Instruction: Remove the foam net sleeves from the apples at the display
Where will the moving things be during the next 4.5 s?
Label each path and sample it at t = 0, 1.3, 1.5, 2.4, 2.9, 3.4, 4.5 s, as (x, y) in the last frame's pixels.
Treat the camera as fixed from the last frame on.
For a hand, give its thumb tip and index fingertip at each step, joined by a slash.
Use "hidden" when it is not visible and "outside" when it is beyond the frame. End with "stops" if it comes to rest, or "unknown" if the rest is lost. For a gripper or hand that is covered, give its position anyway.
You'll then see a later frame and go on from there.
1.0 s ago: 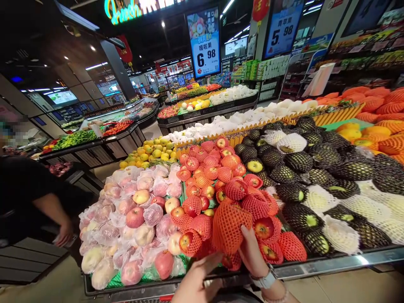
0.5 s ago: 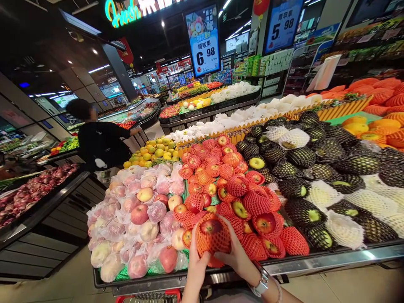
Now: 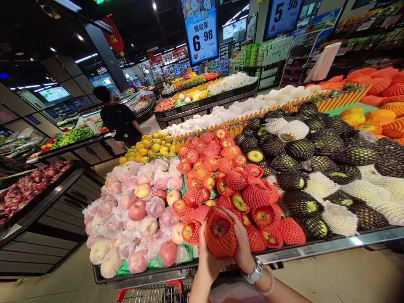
apple in orange-red foam net: (220, 234) (201, 229) (199, 221) (187, 155) (198, 164) (198, 164) hidden
left hand: (233, 255)/(207, 218) (199, 239)/(210, 227) (199, 225)/(187, 211) (193, 162)/(181, 152) (200, 169)/(196, 154) (166, 202)/(162, 192) outside
right hand: (234, 225)/(221, 211) (206, 247)/(202, 220) (218, 234)/(218, 205) (251, 225)/(241, 221) (247, 233)/(239, 229) (240, 245)/(232, 247) outside

